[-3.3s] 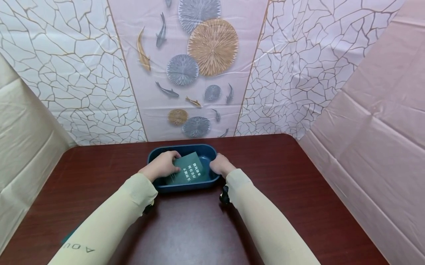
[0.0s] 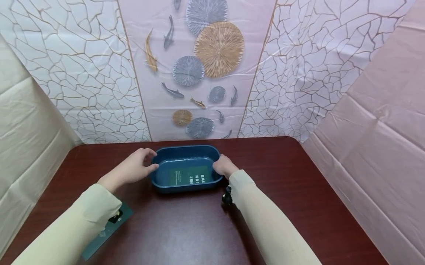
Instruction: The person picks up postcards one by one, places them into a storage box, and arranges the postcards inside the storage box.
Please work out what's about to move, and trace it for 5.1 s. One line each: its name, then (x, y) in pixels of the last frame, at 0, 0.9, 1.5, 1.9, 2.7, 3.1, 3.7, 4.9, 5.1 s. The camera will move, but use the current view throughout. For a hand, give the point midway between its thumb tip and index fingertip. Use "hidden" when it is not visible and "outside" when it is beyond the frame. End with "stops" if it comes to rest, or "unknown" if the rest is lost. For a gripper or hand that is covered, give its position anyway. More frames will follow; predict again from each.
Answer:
dark green postcard with white text and small drawing: (108, 230) (108, 230) (103, 230) (100, 229) (101, 228) (105, 219) (110, 207) (159, 156) (171, 154)
left hand: (163, 160) (128, 193) unknown

